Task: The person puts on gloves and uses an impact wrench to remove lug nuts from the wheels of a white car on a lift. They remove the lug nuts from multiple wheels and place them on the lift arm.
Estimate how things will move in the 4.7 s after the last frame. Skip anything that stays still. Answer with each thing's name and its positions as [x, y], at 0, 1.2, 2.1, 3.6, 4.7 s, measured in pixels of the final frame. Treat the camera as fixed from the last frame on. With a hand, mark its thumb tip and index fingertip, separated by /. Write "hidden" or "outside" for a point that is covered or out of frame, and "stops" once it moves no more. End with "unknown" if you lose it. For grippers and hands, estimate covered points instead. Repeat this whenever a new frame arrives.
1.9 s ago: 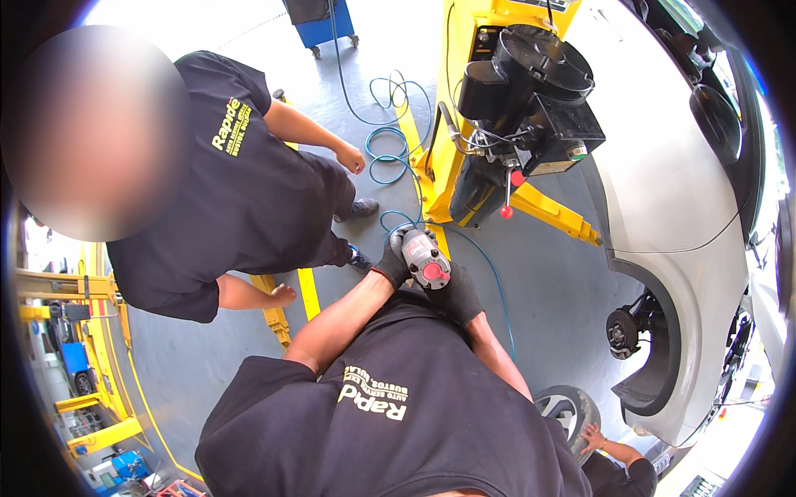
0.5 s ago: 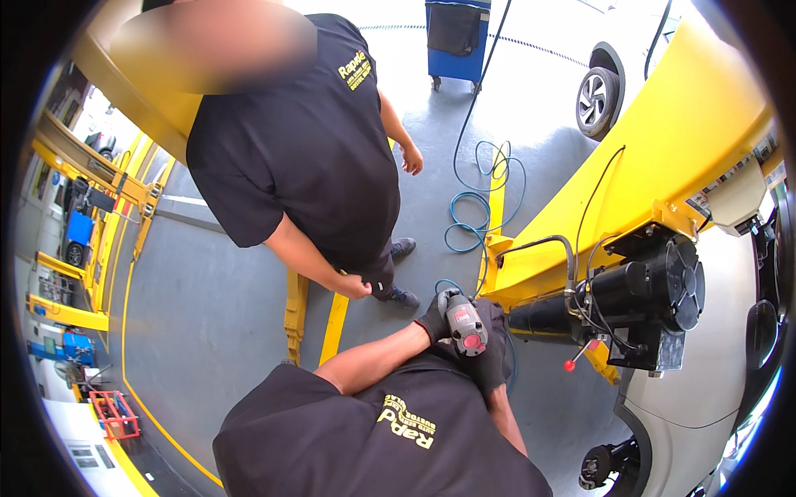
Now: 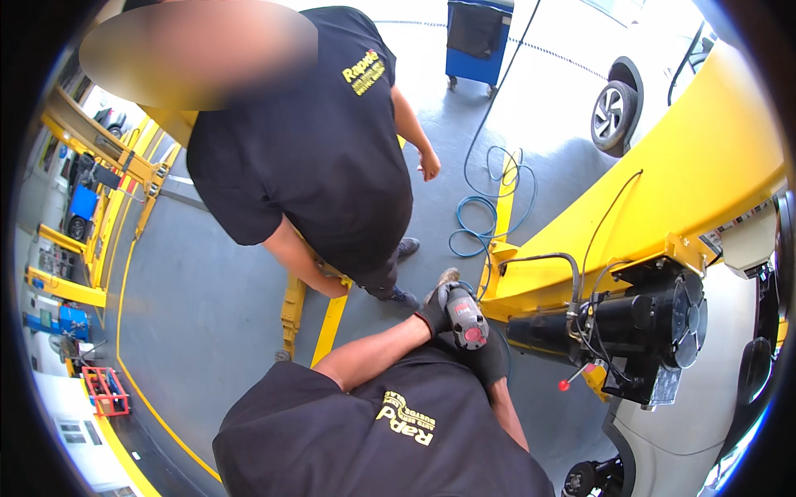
grey and red air impact wrench: [466, 318] [467, 301] [465, 301] stops
right hand: [459, 334]/[465, 320] [459, 314]/[469, 300] [462, 314]/[468, 302] [460, 315]/[467, 298] [456, 315]/[463, 305]

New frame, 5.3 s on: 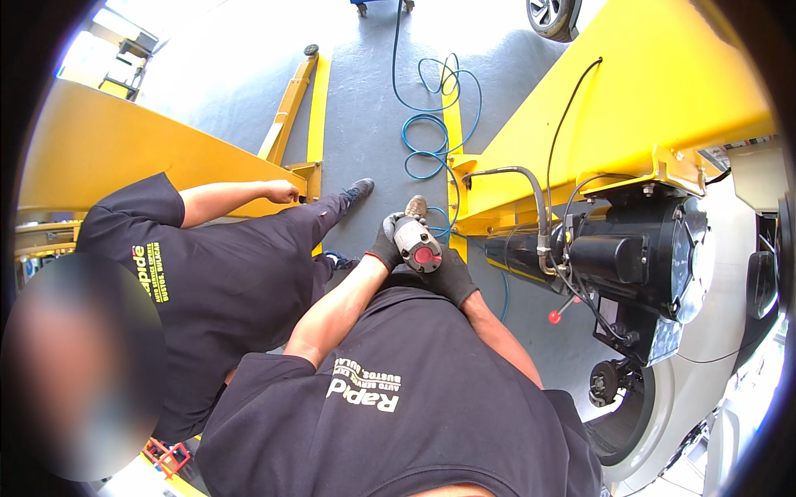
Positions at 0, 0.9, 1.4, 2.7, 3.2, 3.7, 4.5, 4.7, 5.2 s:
grey and red air impact wrench: [417, 244] [417, 243] [415, 243] [359, 122] [325, 57] [382, 8] outside outside outside
left hand: [404, 213]/[420, 217] [403, 212]/[420, 217] [402, 213]/[424, 215] [364, 106]/[370, 111] [331, 51]/[342, 51] [393, 8]/[401, 10] outside outside outside
right hand: [416, 264]/[421, 249] [416, 263]/[421, 248] [409, 262]/[417, 246] [358, 131]/[364, 132] [323, 54]/[329, 53] [375, 4]/[382, 2] outside outside outside

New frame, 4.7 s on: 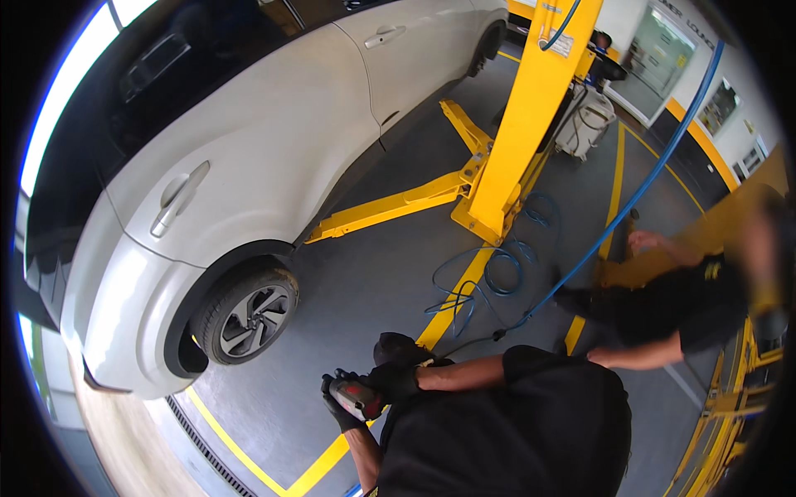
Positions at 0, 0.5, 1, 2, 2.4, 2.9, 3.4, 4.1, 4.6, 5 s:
grey and red air impact wrench: [354, 398] [294, 370] [284, 372] [285, 348] [281, 349] [278, 333] [287, 348] [277, 347] [280, 345] [294, 350]
left hand: [325, 379]/[339, 377] [271, 344]/[278, 349] [270, 345]/[277, 349] [263, 330]/[268, 330] [261, 329]/[268, 328] [264, 332]/[269, 327] [268, 331]/[273, 328] [256, 332]/[263, 329] [256, 328]/[261, 326] [253, 327]/[257, 322]
right hand: [368, 400]/[369, 396] [300, 369]/[300, 366] [289, 375]/[288, 365] [289, 352]/[287, 344] [281, 350]/[277, 347] [279, 353]/[277, 347] [292, 353]/[292, 346] [282, 356]/[280, 349] [282, 357]/[280, 347] [296, 361]/[292, 352]

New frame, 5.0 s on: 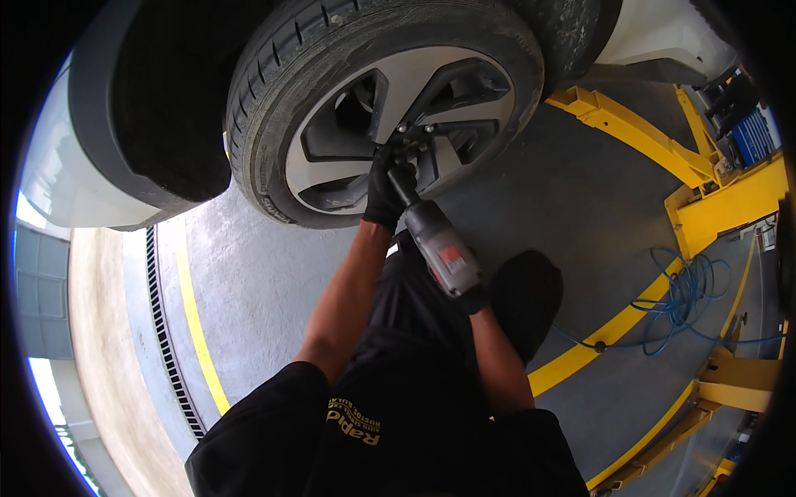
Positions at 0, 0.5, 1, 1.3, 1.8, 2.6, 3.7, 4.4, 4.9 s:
grey and red air impact wrench: [439, 245] [436, 198] [436, 215] [457, 235] [454, 196] [465, 229] [460, 244] [563, 345] [624, 364]
handful of chrome lug nuts: hidden hidden hidden hidden hidden [419, 200] [429, 146] [552, 226] [706, 175]
left hand: [394, 150]/[407, 146] [409, 151]/[429, 148] [414, 132]/[432, 130] [404, 151]/[417, 145] [416, 136]/[440, 142] [400, 173]/[424, 167] [424, 133]/[438, 137] [589, 206]/[591, 218] [723, 182]/[719, 177]
right hand: [428, 266]/[431, 247] [422, 226]/[426, 207] [435, 238]/[426, 225] [481, 238]/[456, 227] [439, 222]/[437, 206] [456, 249]/[452, 228] [486, 258]/[462, 246] [561, 376]/[564, 346] [631, 377]/[617, 374]

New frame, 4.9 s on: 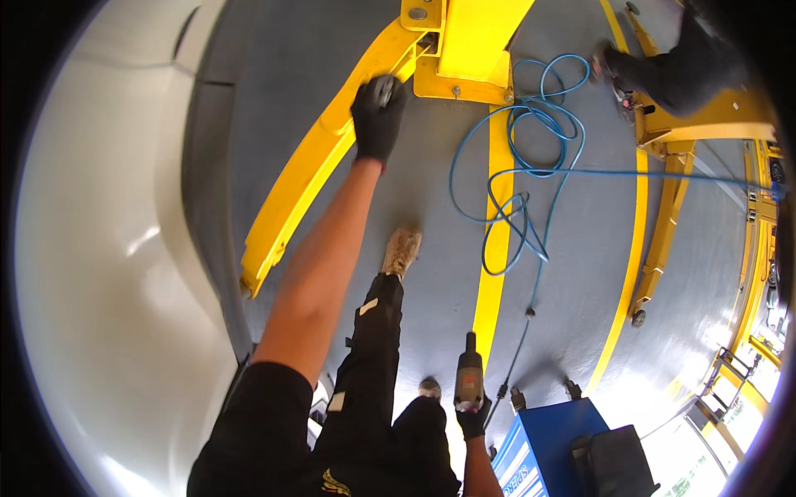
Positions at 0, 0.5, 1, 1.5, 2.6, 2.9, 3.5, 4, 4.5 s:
grey and red air impact wrench: [469, 376] [454, 346] [461, 343] [452, 352] [485, 378] [464, 316] [468, 326] [488, 351] [511, 406]
handful of chrome lug nuts: [384, 91] [412, 40] [432, 7] outside stops
left hand: [405, 87]/[393, 89] outside outside outside outside outside [377, 20]/[378, 20] [322, 355]/[329, 343] [353, 445]/[356, 434]
right hand: [473, 393]/[470, 383] [448, 366]/[453, 359] [449, 363]/[463, 355] [441, 369]/[449, 360] [465, 400]/[487, 392] [445, 340]/[464, 337] [457, 349]/[475, 338] [481, 375]/[495, 364] [498, 419]/[500, 422]

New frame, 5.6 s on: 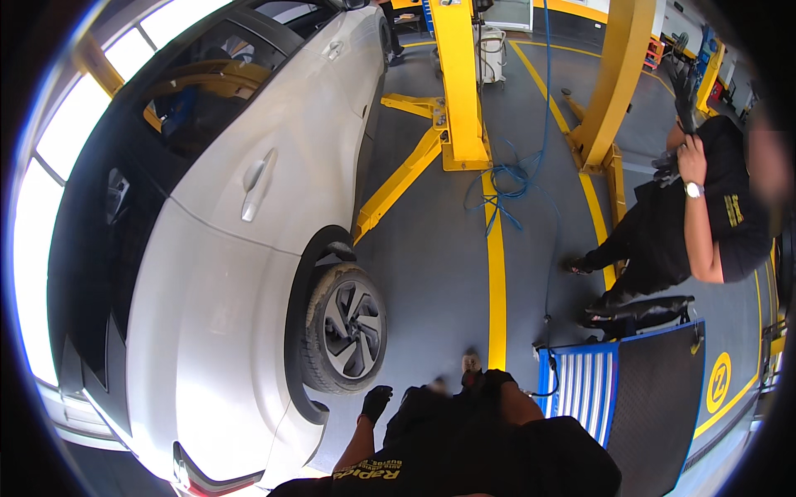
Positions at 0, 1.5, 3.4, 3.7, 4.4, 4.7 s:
grey and red air impact wrench: hidden [445, 479] [117, 433] [106, 383] [136, 310] [159, 303]
left hand: [390, 395]/[392, 389] outside [159, 448]/[160, 445] [141, 407]/[144, 407] [139, 307]/[142, 311] [163, 300]/[164, 303]
right hand: [479, 386]/[487, 382] [457, 492]/[461, 481] [121, 436]/[117, 429] [108, 389]/[107, 383] [135, 314]/[138, 311] [158, 303]/[161, 305]

